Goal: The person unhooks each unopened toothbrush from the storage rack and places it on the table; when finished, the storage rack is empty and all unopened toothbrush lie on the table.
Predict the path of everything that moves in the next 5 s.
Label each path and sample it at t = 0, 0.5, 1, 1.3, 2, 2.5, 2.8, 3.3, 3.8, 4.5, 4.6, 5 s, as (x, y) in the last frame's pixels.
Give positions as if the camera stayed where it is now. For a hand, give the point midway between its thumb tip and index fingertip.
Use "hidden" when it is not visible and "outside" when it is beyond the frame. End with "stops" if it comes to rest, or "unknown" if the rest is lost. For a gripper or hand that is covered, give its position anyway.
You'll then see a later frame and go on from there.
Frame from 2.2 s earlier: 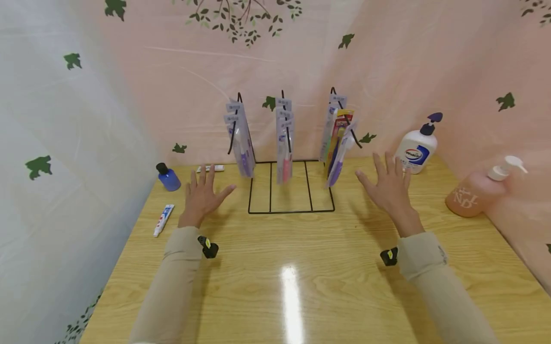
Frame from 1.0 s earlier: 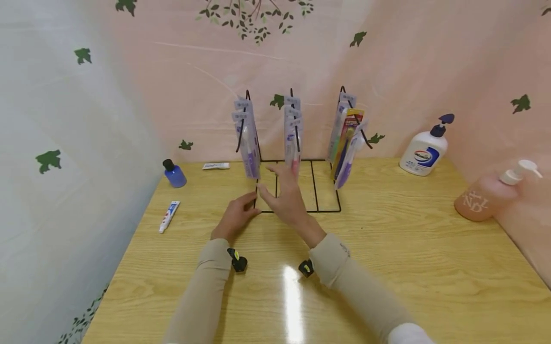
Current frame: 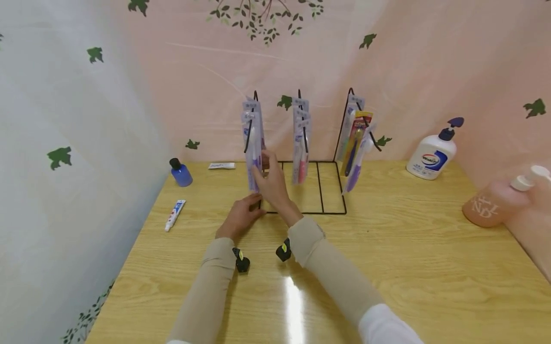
packaged purple toothbrush: (253, 155) (257, 177) (274, 213) (285, 243) (284, 262) stops
packaged purple toothbrush: (257, 135) (257, 135) (257, 135) (257, 135) (257, 135) (257, 135) (255, 136) (252, 137) (250, 148) (264, 193) (267, 196) (300, 241)
right hand: (257, 160) (261, 182) (279, 216) (288, 235) (287, 251) (265, 179) (262, 155) (258, 138) (257, 138) (269, 182) (273, 187) (303, 223)

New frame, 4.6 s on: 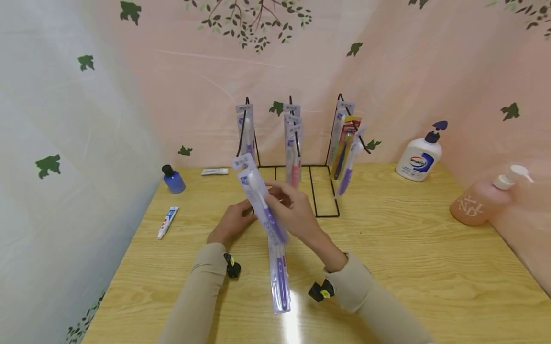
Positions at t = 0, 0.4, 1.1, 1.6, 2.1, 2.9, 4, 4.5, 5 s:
packaged purple toothbrush: (261, 200) (294, 243) (301, 279) stops
packaged purple toothbrush: (248, 135) (248, 135) (248, 135) (248, 135) (244, 142) (246, 152) (255, 199) (302, 227) (331, 267)
right hand: (266, 190) (297, 225) (301, 251) (256, 173) (252, 135) (252, 144) (262, 187) (305, 214) (334, 248)

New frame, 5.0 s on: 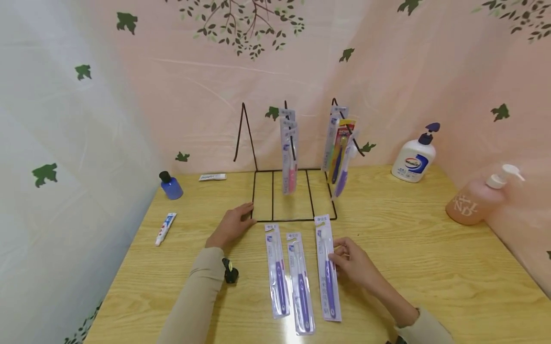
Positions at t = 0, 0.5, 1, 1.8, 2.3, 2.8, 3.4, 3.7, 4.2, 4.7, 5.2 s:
packaged purple toothbrush: (328, 269) (323, 279) stops
packaged pink toothbrush: (290, 161) (290, 161) (290, 161) (288, 163) (291, 180) (297, 202) (334, 250) (345, 271) (342, 281) stops
right hand: (331, 250) (325, 262) (316, 212) (294, 161) (297, 169) (306, 191) (338, 230) (347, 247) (346, 259) (327, 214) (302, 169)

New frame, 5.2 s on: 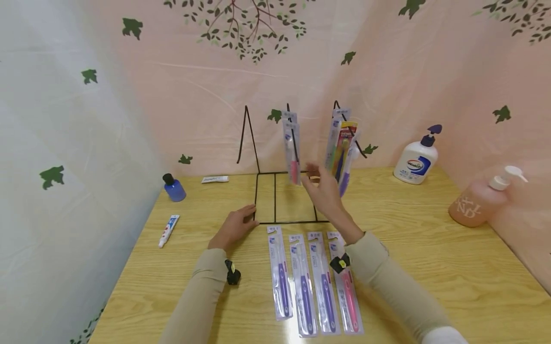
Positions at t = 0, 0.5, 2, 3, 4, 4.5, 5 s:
packaged pink toothbrush: (293, 155) (289, 157) (347, 254) (367, 282) (372, 286) stops
packaged pink toothbrush: (290, 139) (290, 139) (290, 139) (290, 139) (291, 143) (290, 156) (302, 180)
right hand: (305, 170) (294, 155) (351, 235) (358, 243) (296, 144) (297, 145) (305, 168)

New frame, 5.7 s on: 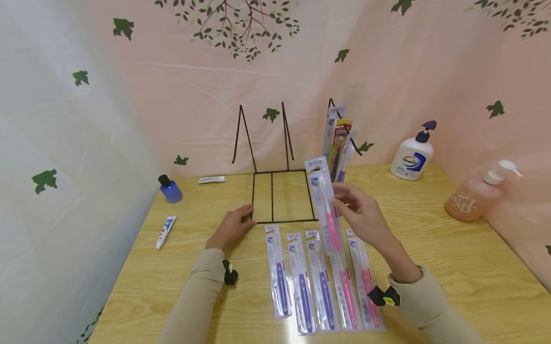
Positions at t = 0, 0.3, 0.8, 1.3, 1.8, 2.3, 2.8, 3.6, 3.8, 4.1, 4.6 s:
packaged pink toothbrush: (325, 205) (357, 223) (389, 268) (386, 276) stops
packaged purple toothbrush: (344, 161) (344, 161) (344, 161) (344, 161) (344, 161) (345, 168) (350, 180) (399, 235) (413, 257) (416, 271) (426, 282)
right hand: (332, 194) (363, 208) (389, 244) (388, 251) (368, 187) (348, 157) (354, 171) (391, 213) (404, 227) (405, 244) (405, 235)

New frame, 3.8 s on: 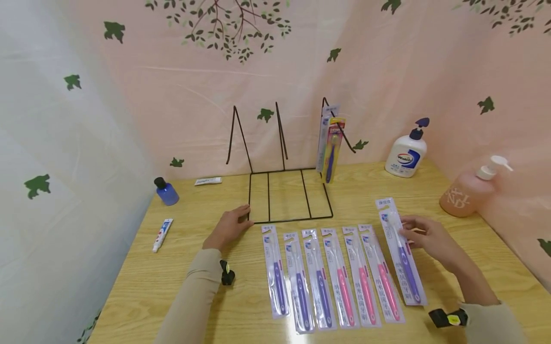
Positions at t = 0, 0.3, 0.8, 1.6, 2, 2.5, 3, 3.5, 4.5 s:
packaged purple toothbrush: (401, 252) (405, 266) (408, 276) stops
blue toothbrush in yellow pack: (333, 151) (333, 151) (333, 151) (333, 151) (332, 155) (344, 178) (368, 197) (422, 238) (424, 268)
right hand: (399, 224) (400, 241) (400, 232) (345, 149) (337, 148) (349, 165) (375, 183) (423, 215) (411, 230)

